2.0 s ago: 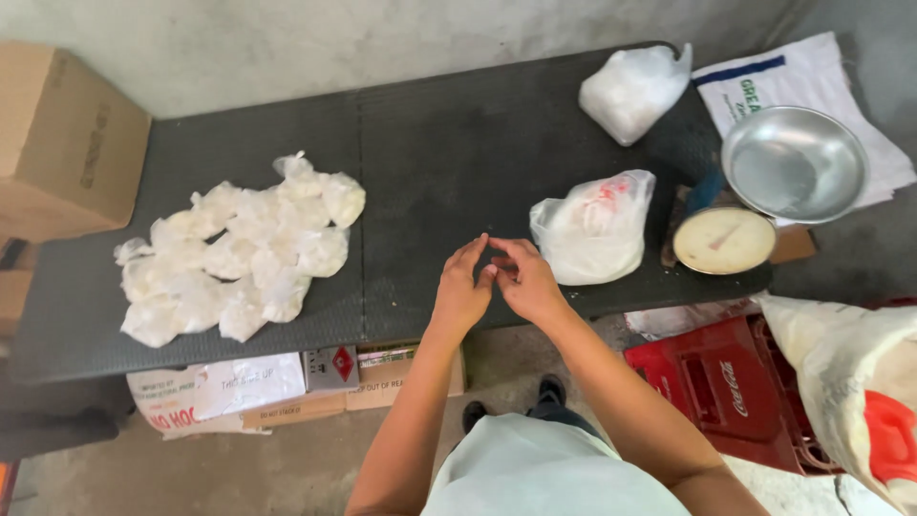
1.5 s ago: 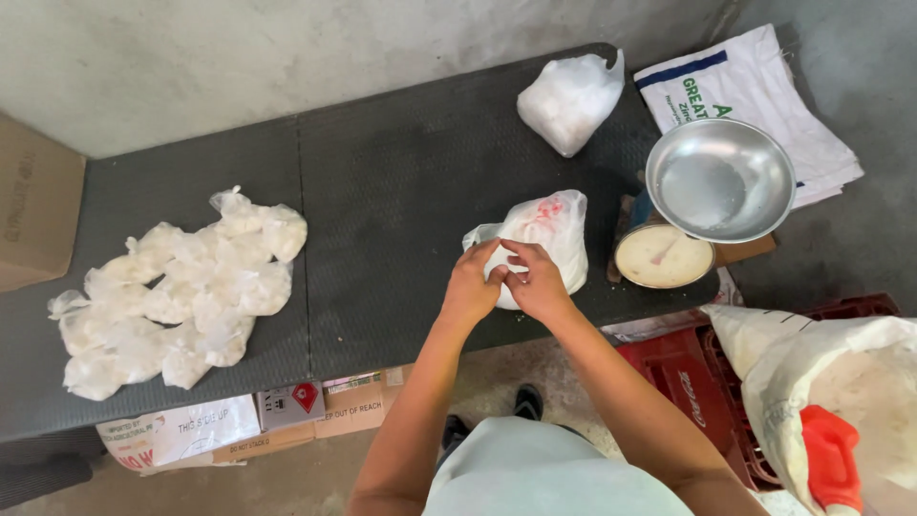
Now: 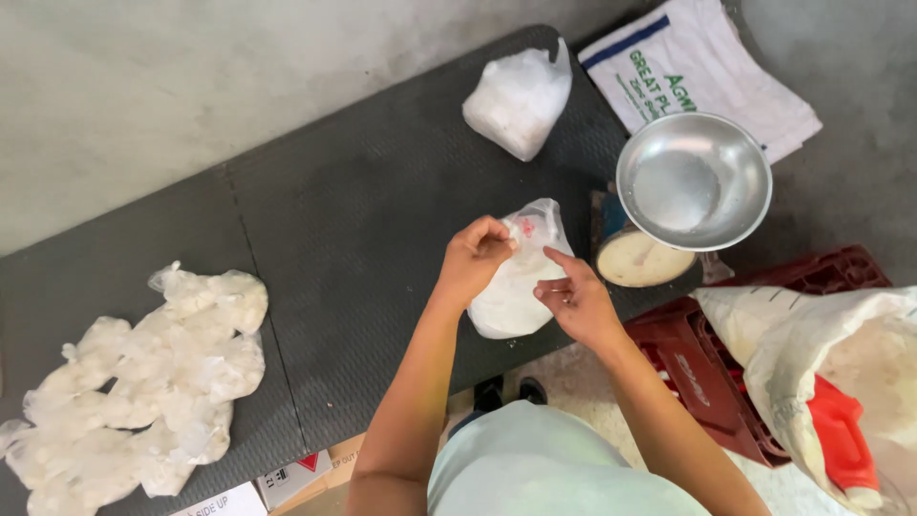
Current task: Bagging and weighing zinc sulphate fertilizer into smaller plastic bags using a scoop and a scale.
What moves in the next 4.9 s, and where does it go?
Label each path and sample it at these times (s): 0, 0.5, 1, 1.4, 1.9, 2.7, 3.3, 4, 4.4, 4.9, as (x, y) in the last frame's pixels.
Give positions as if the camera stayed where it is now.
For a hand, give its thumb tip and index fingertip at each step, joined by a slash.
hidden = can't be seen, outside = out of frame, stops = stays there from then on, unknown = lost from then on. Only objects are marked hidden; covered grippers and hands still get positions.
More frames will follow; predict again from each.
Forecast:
translucent plastic bag: hidden (521, 255) (536, 238) (478, 324) (403, 462) outside (360, 438) (358, 462) (360, 455) (405, 498)
left hand: (514, 245)/(505, 244) (523, 269)/(519, 261) (472, 278)/(471, 268) (442, 335)/(442, 313) (349, 501)/(347, 488) outside outside/(265, 514) outside outside outside
right hand: (540, 291)/(547, 250) (526, 246)/(523, 226) (590, 202)/(586, 193) (525, 298)/(526, 234) (377, 413)/(379, 412) (357, 512)/(335, 494) (369, 398)/(356, 392) (384, 409)/(362, 399) (358, 364)/(349, 371) (464, 436)/(436, 439)

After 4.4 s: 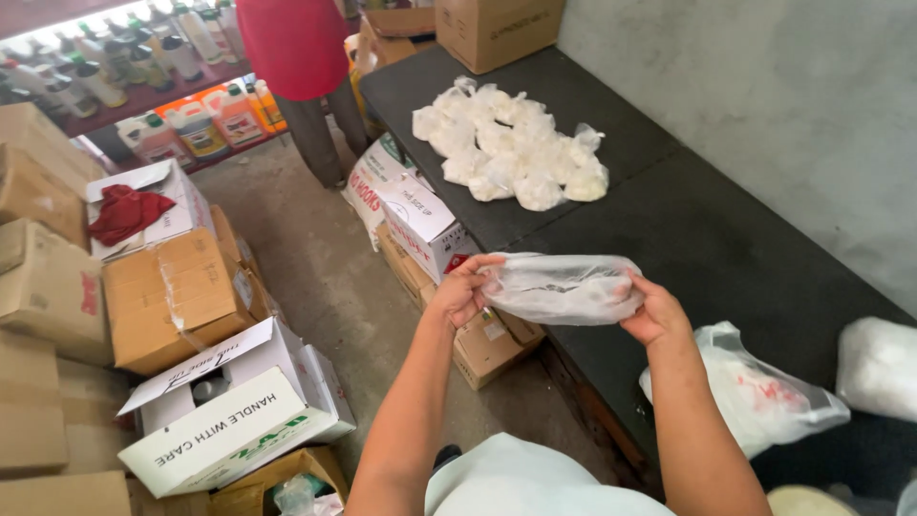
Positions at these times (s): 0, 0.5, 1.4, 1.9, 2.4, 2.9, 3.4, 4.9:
translucent plastic bag: (562, 290) (569, 325) outside outside outside outside stops
left hand: (487, 273)/(496, 254) (518, 326)/(525, 269) (835, 458)/(877, 411) outside outside outside outside outside
right hand: (630, 270)/(616, 266) (621, 365)/(614, 341) outside outside outside outside outside outside

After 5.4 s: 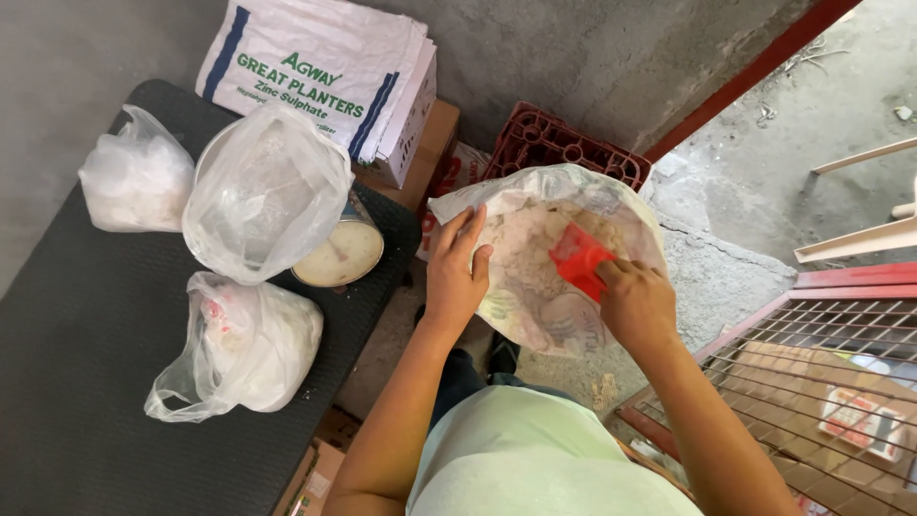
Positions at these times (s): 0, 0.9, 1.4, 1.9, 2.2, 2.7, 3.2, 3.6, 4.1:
red plastic scoop: (585, 261) (573, 248) (559, 270) (553, 269) (543, 267) (559, 273) (508, 310) (289, 305) (192, 272)
left hand: (489, 249)/(483, 207) (494, 253)/(485, 211) (484, 253)/(488, 208) (483, 250)/(491, 207) (483, 251)/(490, 207) (485, 244)/(488, 206) (376, 258)/(366, 225) (255, 289)/(228, 261) (263, 279)/(230, 251)
right hand: (608, 289)/(602, 276) (593, 276)/(587, 261) (587, 289)/(583, 276) (574, 291)/(575, 277) (565, 288)/(565, 270) (586, 292)/(592, 284) (567, 305)/(565, 296) (391, 268)/(387, 254) (292, 236)/(297, 237)

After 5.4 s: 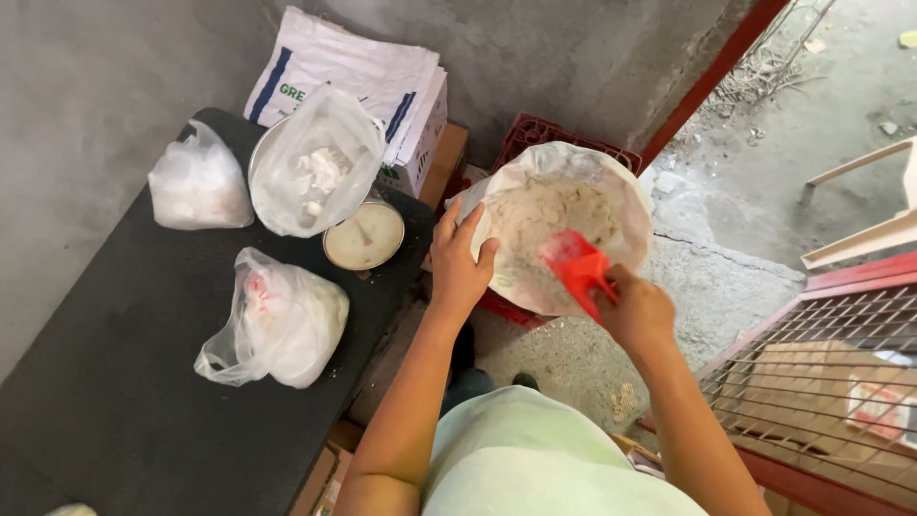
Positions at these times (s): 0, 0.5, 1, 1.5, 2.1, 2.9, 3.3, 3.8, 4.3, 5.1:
red plastic scoop: (579, 269) (563, 269) (563, 255) (564, 244) (577, 274) (458, 243) (352, 199) (342, 184) (492, 211) (634, 256)
left hand: (495, 244)/(482, 206) (500, 249)/(511, 210) (503, 241)/(518, 203) (506, 240)/(521, 203) (522, 253)/(526, 210) (333, 256)/(301, 222) (327, 241)/(294, 217) (310, 235)/(269, 201) (403, 238)/(370, 195) (531, 262)/(507, 216)
right hand: (594, 289)/(607, 280) (573, 287)/(583, 280) (574, 275)/(584, 264) (575, 266)/(585, 253) (595, 291)/(609, 286) (489, 255)/(496, 243) (385, 202)/(379, 195) (371, 193)/(373, 181) (521, 226)/(527, 220) (659, 270)/(662, 265)

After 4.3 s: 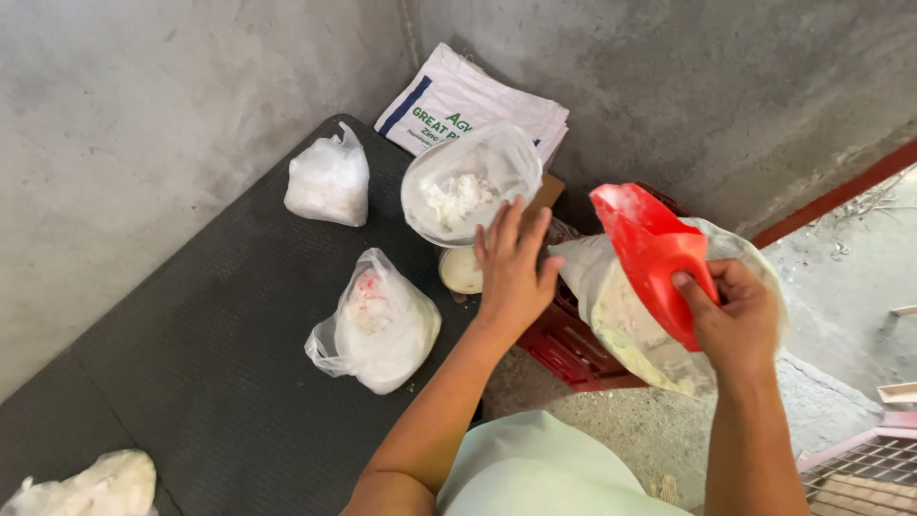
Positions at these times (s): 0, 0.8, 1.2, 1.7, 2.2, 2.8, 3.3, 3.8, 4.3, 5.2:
red plastic scoop: (652, 255) (773, 334) (720, 349) (673, 346) (665, 331) (672, 304) (686, 314) (681, 327) (624, 306) (477, 189)
left hand: (559, 259)/(546, 211) (672, 314)/(662, 264) (630, 304)/(616, 260) (622, 302)/(623, 258) (619, 300)/(629, 268) (624, 302)/(636, 272) (627, 306)/(631, 262) (629, 316)/(625, 266) (549, 292)/(537, 246) (469, 275)/(466, 241)
right hand: (683, 276)/(688, 271) (800, 355)/(803, 351) (741, 370)/(754, 359) (686, 362)/(699, 349) (679, 346)/(694, 336) (686, 329)/(692, 321) (702, 339)/(712, 327) (704, 351)/(716, 348) (654, 325)/(663, 317) (503, 201)/(502, 199)

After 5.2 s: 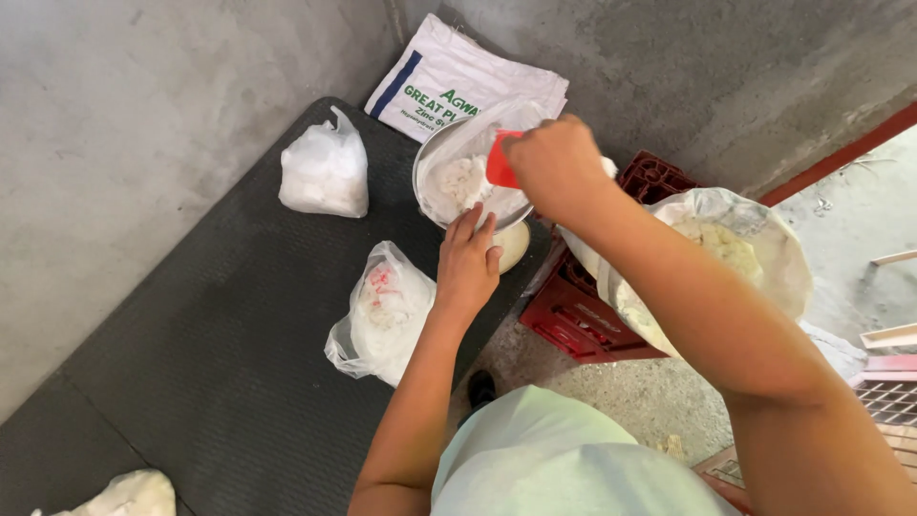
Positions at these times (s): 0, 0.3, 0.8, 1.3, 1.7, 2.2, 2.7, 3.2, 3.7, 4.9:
red plastic scoop: (506, 161) (590, 190) (745, 292) (696, 285) (660, 273) (671, 252) (682, 254) (709, 277) (705, 274) (568, 157)
left hand: (498, 250)/(493, 216) (544, 255)/(547, 225) (634, 255)/(629, 213) (639, 259)/(640, 218) (636, 254)/(650, 216) (634, 252)/(647, 219) (641, 254)/(655, 221) (672, 260)/(677, 216) (630, 267)/(625, 225) (520, 270)/(511, 237)
right hand: (535, 172)/(533, 169) (624, 205)/(640, 189) (771, 304)/(778, 301) (713, 301)/(724, 291) (675, 281)/(684, 278) (684, 267)/(692, 262) (693, 273)/(703, 266) (728, 299)/(740, 293) (737, 295)/(745, 287) (603, 167)/(609, 160)

